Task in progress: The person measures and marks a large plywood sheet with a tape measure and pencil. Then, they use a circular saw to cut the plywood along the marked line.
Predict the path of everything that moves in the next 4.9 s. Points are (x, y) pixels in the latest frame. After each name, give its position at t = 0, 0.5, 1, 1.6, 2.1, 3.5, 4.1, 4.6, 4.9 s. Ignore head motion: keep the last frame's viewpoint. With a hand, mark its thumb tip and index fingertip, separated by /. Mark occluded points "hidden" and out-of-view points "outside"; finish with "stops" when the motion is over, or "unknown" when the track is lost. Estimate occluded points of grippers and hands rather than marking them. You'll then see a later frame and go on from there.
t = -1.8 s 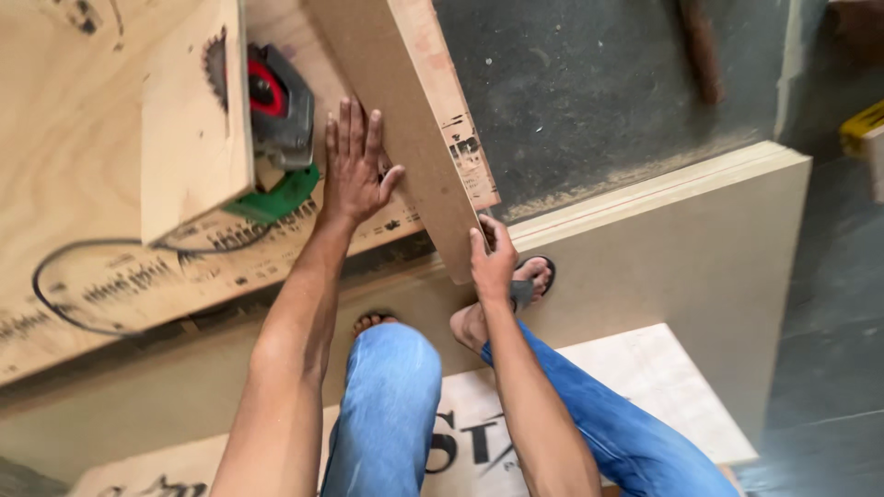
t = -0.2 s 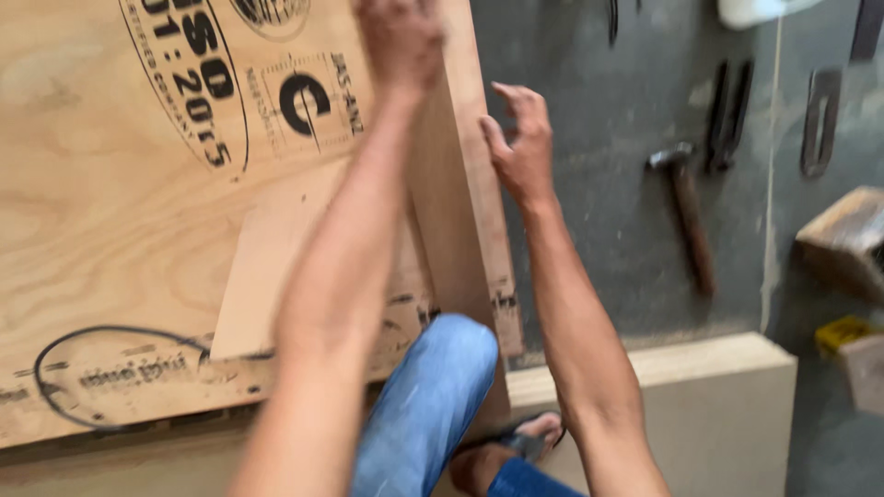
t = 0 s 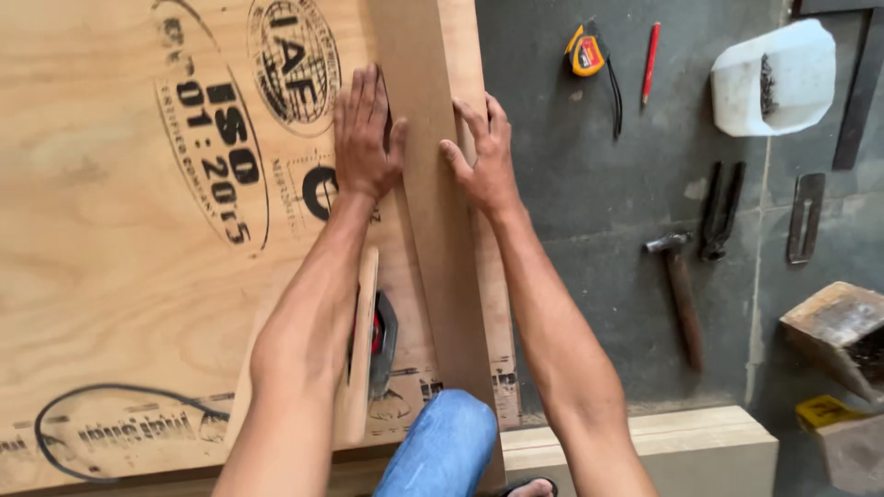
green circular saw with wooden base plate: (362, 345) (362, 345) (362, 345) (362, 345) (362, 345) (342, 453) outside outside (569, 484)
long brown MDF guide strip: (432, 186) (421, 117) (420, 120) (434, 196) (459, 316) stops
left hand: (400, 117)/(378, 74) (399, 119)/(379, 76) (399, 118)/(380, 77) (404, 115)/(383, 71) (380, 441)/(372, 416) outside/(291, 496) outside (472, 373)/(472, 330) (464, 348)/(464, 273)
right hand: (445, 142)/(461, 100) (438, 125)/(452, 85) (438, 125)/(453, 85) (447, 180)/(516, 122) (470, 325)/(533, 286) (441, 469)/(425, 444) outside outside outside

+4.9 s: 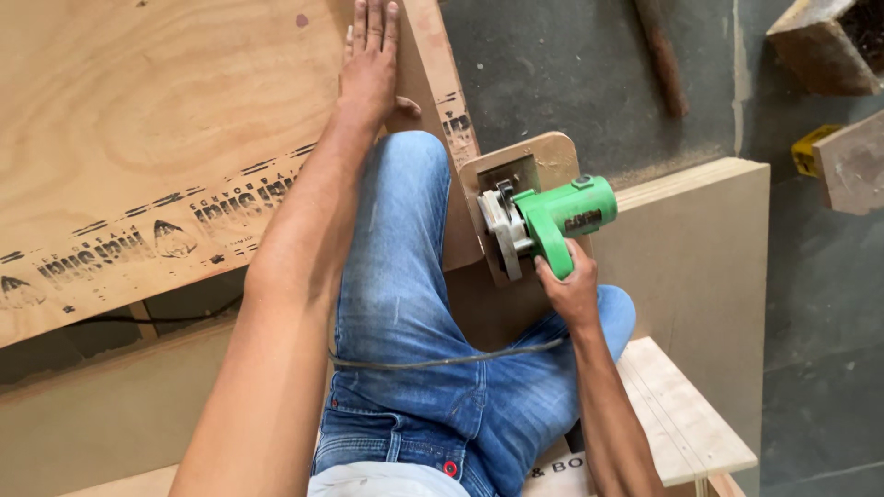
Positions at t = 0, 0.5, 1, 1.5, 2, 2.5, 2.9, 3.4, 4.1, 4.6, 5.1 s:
green circular saw with wooden base plate: (536, 214) (531, 210) (526, 181) (505, 108) (489, 56) (483, 27) (482, 25) outside outside outside outside
left hand: (412, 117)/(385, 4) (414, 122)/(385, 4) (412, 119)/(385, 6) (413, 118)/(386, 6) (414, 119)/(388, 8) (411, 73)/outside outside outside outside outside outside
right hand: (536, 255)/(544, 245) (529, 247)/(538, 243) (521, 214)/(530, 212) (501, 140)/(511, 140) (484, 77)/(494, 77) (475, 49)/(483, 50) (475, 53)/(485, 53) outside outside outside outside

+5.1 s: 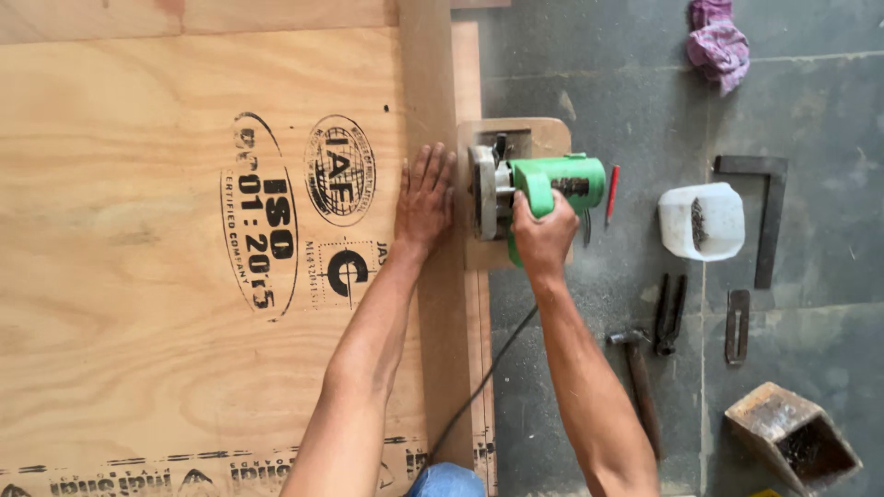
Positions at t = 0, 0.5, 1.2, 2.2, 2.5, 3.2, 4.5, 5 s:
green circular saw with wooden base plate: (528, 189) (524, 83) (512, 30) (521, 438) (200, 448) outside (110, 426) (110, 426)
long brown MDF guide strip: (442, 255) (442, 255) (442, 255) (442, 255) (442, 255) (442, 255) (424, 302) (422, 312)
left hand: (452, 188)/(453, 152) (453, 193)/(453, 155) (451, 195)/(454, 155) (454, 454)/(484, 438) outside outside (395, 461)/(370, 434) (399, 438)/(399, 431)
right hand: (520, 193)/(525, 199) (520, 70)/(523, 77) outside outside outside outside/(494, 496) outside outside

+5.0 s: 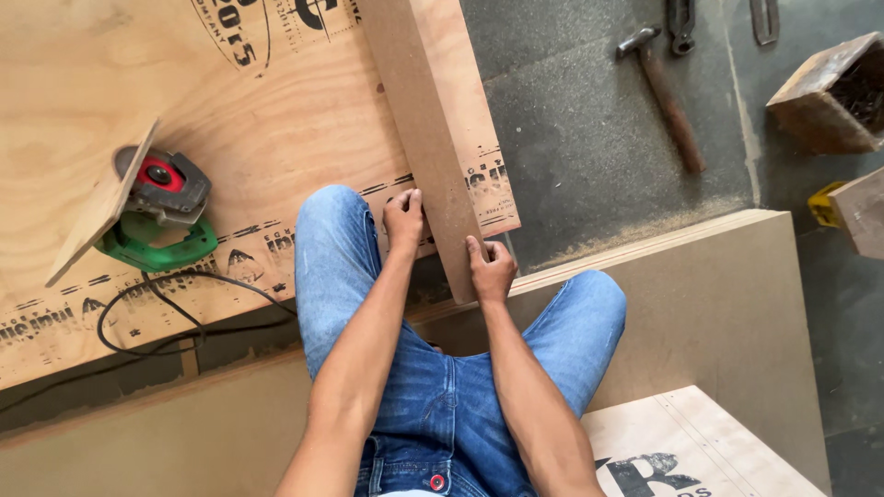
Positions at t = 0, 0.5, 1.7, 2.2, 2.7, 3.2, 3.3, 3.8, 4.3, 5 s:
long brown MDF guide strip: (425, 138) (426, 168) (429, 177) (430, 178) (434, 180) (437, 181) (435, 181) (436, 180) (436, 180) (400, 66)
left hand: (416, 192)/(416, 193) (413, 191)/(416, 191) (414, 200)/(413, 201) (413, 198)/(411, 201) (416, 198)/(414, 201) (415, 198)/(413, 201) (415, 199)/(412, 202) (416, 196)/(405, 175) (404, 139)/(413, 125) (372, 44)/(349, 7)
right hand: (469, 239)/(478, 250) (477, 245)/(483, 240) (479, 249)/(482, 241) (478, 248)/(481, 242) (479, 248)/(482, 241) (479, 249)/(482, 240) (479, 248)/(481, 240) (480, 250)/(483, 247) (478, 253)/(482, 251) (469, 148)/(478, 127)

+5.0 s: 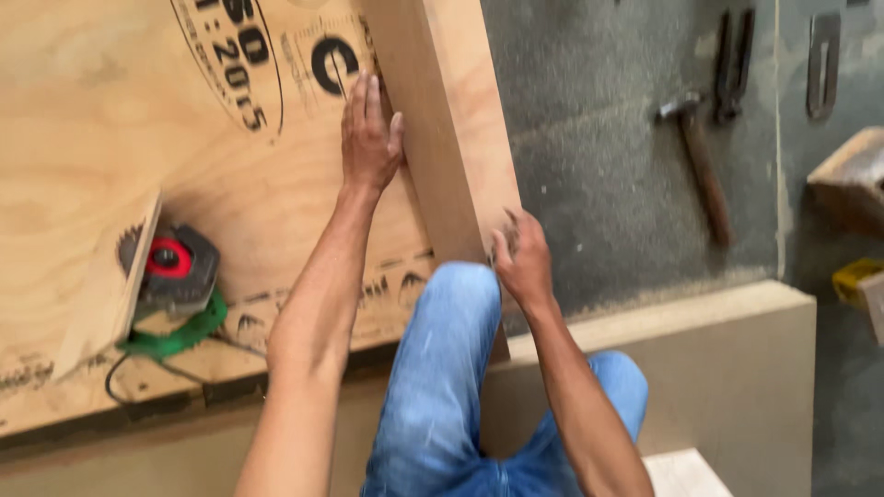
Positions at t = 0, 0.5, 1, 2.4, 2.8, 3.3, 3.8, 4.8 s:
green circular saw with wooden base plate: (155, 287) (155, 287) (155, 287) (227, 344) outside (606, 366) (573, 349) (569, 339)
long brown MDF guide strip: (431, 152) (419, 115) (422, 117) (422, 105) stops
left hand: (399, 114)/(375, 74) (396, 104)/(377, 64) (397, 104)/(378, 64) (213, 394)/(216, 401) outside (456, 252)/(447, 202) (452, 236)/(450, 138) (456, 241)/(455, 140)
right hand: (497, 233)/(509, 210) (426, 100)/(429, 50) (426, 97)/(427, 49) (351, 390)/(332, 363) outside (605, 404)/(616, 395) (568, 388)/(580, 378) (564, 373)/(576, 368)

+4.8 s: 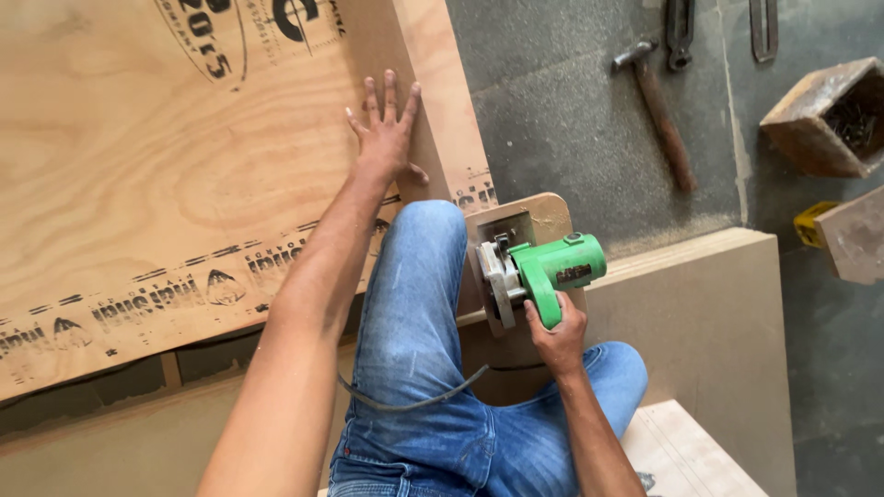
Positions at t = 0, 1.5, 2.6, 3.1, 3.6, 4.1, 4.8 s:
green circular saw with wooden base plate: (530, 266) (494, 128) (474, 34) (470, 24) outside outside outside
left hand: (422, 188)/(415, 86) (426, 187)/(413, 86) (420, 124)/(405, 59) outside outside outside outside
right hand: (527, 300)/(539, 295) (490, 149)/(502, 148) (463, 45)/(472, 49) (463, 54)/(477, 56) outside outside outside

